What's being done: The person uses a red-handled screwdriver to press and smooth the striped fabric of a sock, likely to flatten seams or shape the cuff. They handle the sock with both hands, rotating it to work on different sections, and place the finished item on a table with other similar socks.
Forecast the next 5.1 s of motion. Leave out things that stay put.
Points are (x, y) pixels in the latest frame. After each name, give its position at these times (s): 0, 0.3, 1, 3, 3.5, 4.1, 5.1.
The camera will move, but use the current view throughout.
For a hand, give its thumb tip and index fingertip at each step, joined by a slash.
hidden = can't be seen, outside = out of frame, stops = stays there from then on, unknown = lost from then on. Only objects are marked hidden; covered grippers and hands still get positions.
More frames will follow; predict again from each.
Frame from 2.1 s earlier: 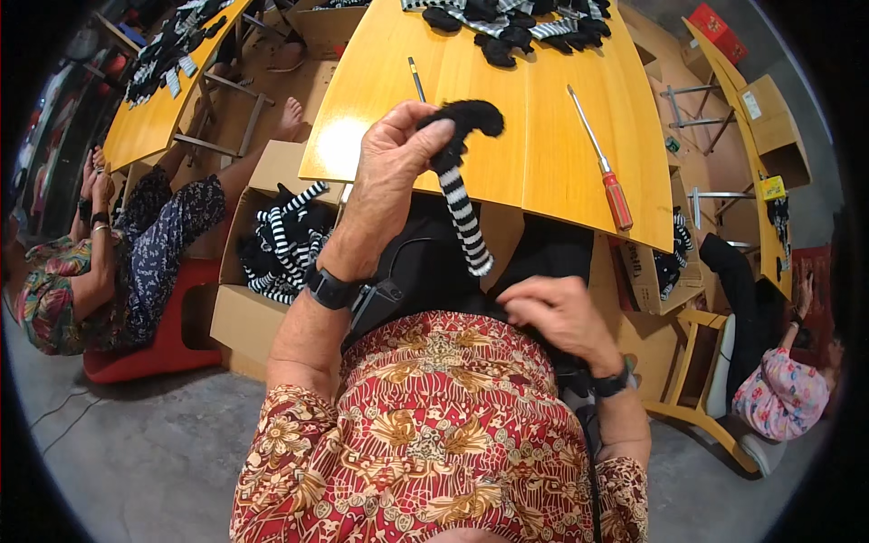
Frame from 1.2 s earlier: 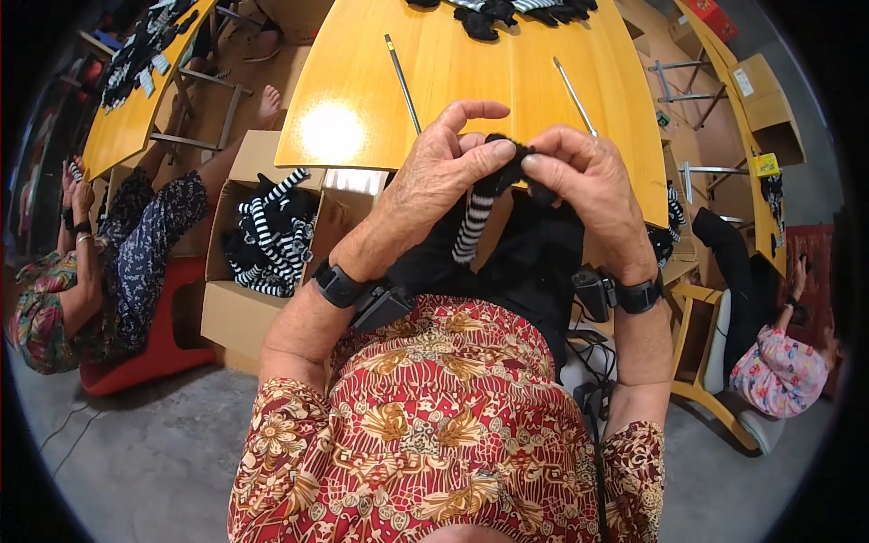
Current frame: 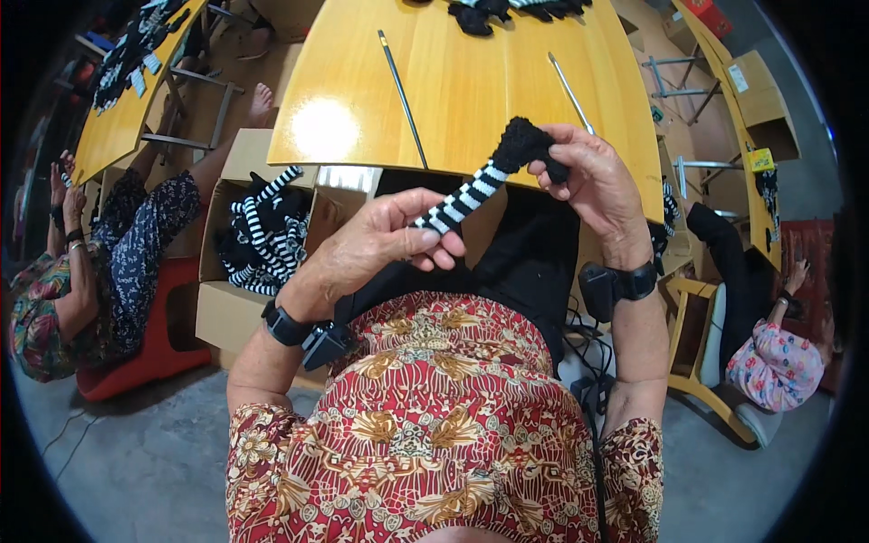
black-and-white striped sock with black foot: (481, 186) (441, 176) (258, 219) (258, 219) (258, 219) hidden hidden
inside-out grey striped sock with black foot: hidden hidden (540, 3) (463, 140) (490, 146) (548, 143) (544, 140)
black-and-white striped sock with black foot: (272, 189) (272, 189) (272, 189) (272, 189) (272, 189) (304, 190) hidden
left hand: (442, 230)/(456, 213) (370, 219)/(383, 197) (267, 250)/(256, 238) (462, 178)/(480, 187) (363, 166)/(376, 166) (326, 217)/(300, 191) (288, 249)/(281, 228)
right hand: (559, 146)/(538, 131) (526, 123)/(509, 112) (519, 16)/(520, 14) (538, 106)/(532, 82) (511, 169)/(504, 145) (570, 171)/(563, 155) (558, 168)/(554, 153)

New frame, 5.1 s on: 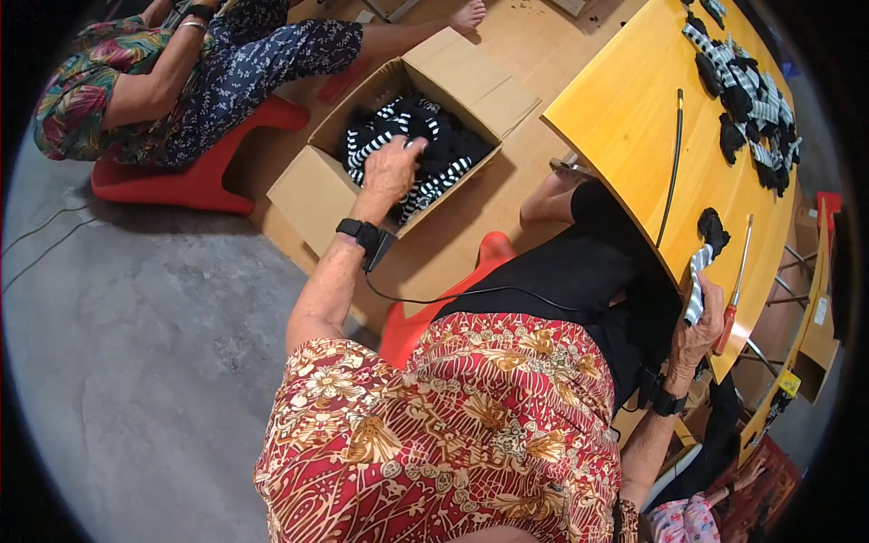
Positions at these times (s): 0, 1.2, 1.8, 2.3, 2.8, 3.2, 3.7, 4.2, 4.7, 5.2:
inside-out grey striped sock with black foot: (701, 261) (686, 252) (691, 261) (785, 248) (696, 254) (692, 255) (697, 258) (692, 256) (688, 256) (698, 265)
left hand: (415, 166)/(421, 142) (651, 304)/(651, 285) (660, 272)/(659, 262) (676, 257)/(675, 253) (656, 264)/(654, 254) (654, 261)/(653, 257) (661, 263)/(658, 259) (659, 266)/(657, 263) (667, 267)/(662, 261) (660, 257)/(662, 247)
right hand: (695, 288)/(700, 275) (679, 281)/(687, 264) (651, 306)/(676, 292) (796, 258)/(793, 251) (670, 283)/(676, 271) (668, 287)/(672, 274) (666, 280)/(668, 275) (666, 281)/(672, 274) (677, 278)/(676, 277) (669, 277)/(667, 277)

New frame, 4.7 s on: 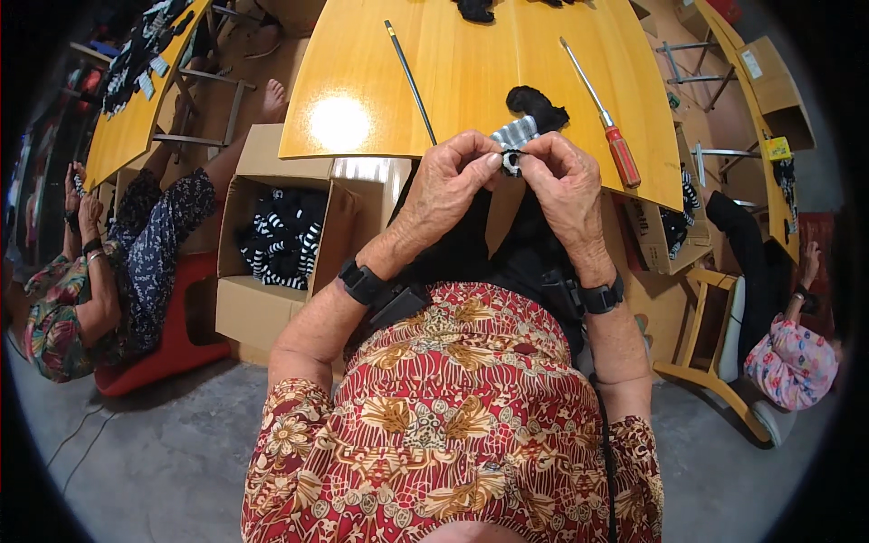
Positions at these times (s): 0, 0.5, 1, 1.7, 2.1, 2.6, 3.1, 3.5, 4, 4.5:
inside-out grey striped sock with black foot: (519, 130) (537, 128) (536, 140) (529, 140) (515, 150) (519, 150) (511, 152) (536, 144) (531, 155) (531, 161)
left hand: (500, 159)/(499, 157) (492, 157)/(486, 147) (507, 166)/(511, 166) (498, 147)/(496, 151) (499, 145)/(503, 148) (518, 173)/(518, 155) (507, 168)/(505, 165) (522, 157)/(523, 157) (523, 169)/(521, 162) (525, 158)/(526, 155)
right hand: (527, 159)/(528, 159) (515, 165)/(514, 166) (535, 168)/(539, 165) (535, 162)/(531, 159) (530, 164)/(526, 162) (532, 164)/(533, 162) (530, 179)/(524, 171) (547, 168)/(549, 160) (535, 188)/(535, 182) (545, 172)/(548, 178)

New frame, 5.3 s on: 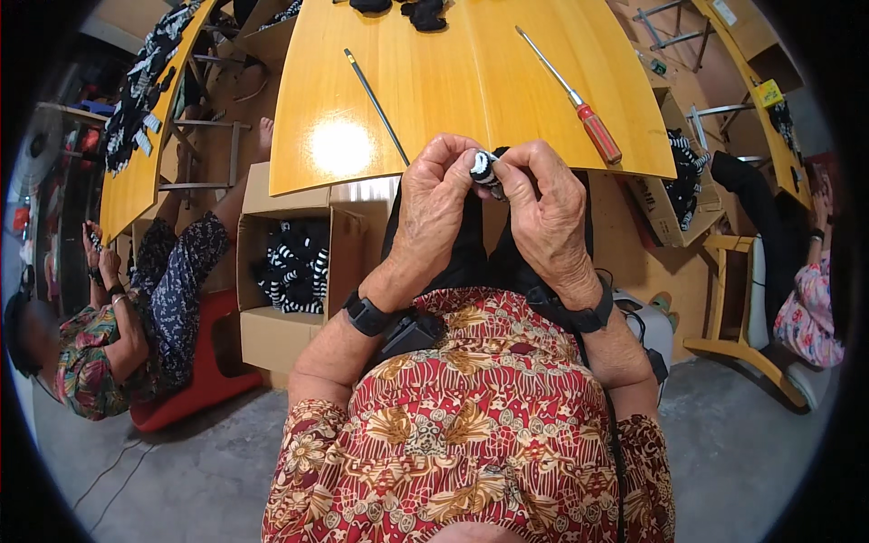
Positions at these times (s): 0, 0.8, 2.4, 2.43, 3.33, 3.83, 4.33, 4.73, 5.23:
left hand: (478, 151)/(484, 155) (485, 181)/(482, 169) (483, 187)/(481, 172) (484, 186)/(484, 172) (472, 163)/(465, 141) (473, 189)/(472, 180) (473, 176)/(467, 174) (473, 173)/(468, 172) (475, 169)/(477, 165)
right hand: (501, 167)/(513, 171) (506, 173)/(511, 166) (500, 197)/(508, 192) (501, 198)/(508, 193) (501, 200)/(506, 197) (496, 196)/(499, 188) (497, 187)/(505, 184) (499, 181)/(504, 185) (501, 168)/(500, 174)

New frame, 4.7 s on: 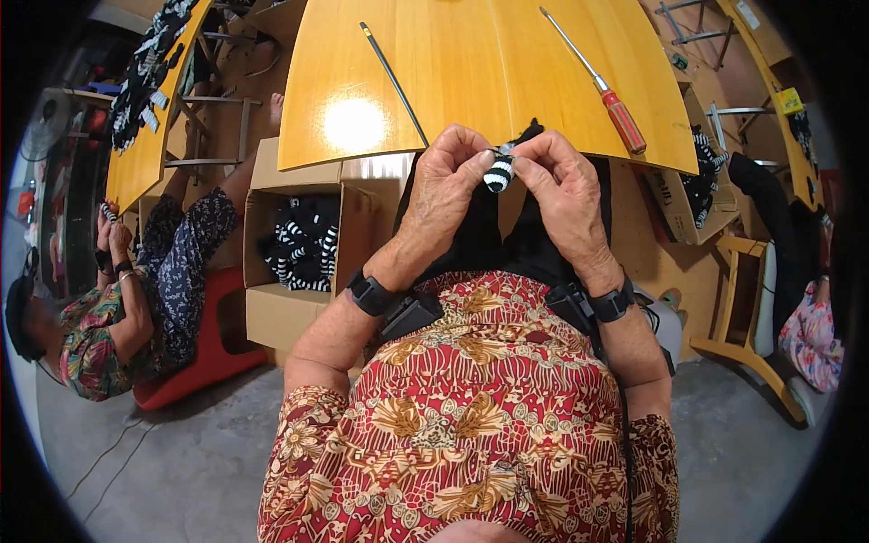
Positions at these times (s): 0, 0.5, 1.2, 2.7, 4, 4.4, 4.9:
inside-out grey striped sock with black foot: (501, 162) (510, 164) (494, 182) (510, 172) (510, 154) (506, 154) (511, 185)
left hand: (492, 153)/(488, 152) (496, 148)/(498, 144) (493, 166)/(492, 156) (493, 165)/(490, 159) (501, 171)/(500, 145) (494, 157)/(485, 119) (504, 167)/(522, 129)
right hand: (519, 163)/(525, 166) (522, 149)/(521, 155) (507, 176)/(509, 172) (510, 148)/(519, 155) (514, 156)/(513, 161) (517, 161)/(512, 159) (536, 178)/(526, 164)

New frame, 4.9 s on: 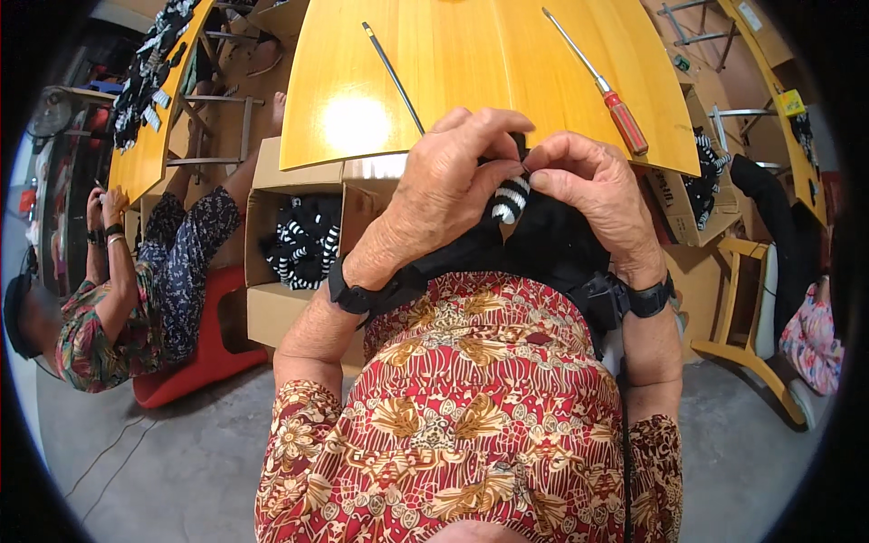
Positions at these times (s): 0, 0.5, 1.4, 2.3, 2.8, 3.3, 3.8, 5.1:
inside-out grey striped sock with black foot: (513, 185) (517, 167) (500, 169) (494, 165) (508, 165) (510, 153) (498, 159) (505, 151)
left hand: (507, 167)/(525, 128) (493, 168)/(497, 159) (491, 154)/(490, 155) (487, 149)/(481, 147) (492, 162)/(487, 153) (485, 144)/(486, 142) (496, 155)/(488, 146) (489, 139)/(481, 138)
right hand: (539, 178)/(529, 164) (537, 171)/(536, 168) (517, 164)/(523, 171) (510, 174)/(511, 174) (521, 164)/(527, 166) (522, 145)/(528, 149) (516, 163)/(513, 159) (522, 136)/(525, 146)

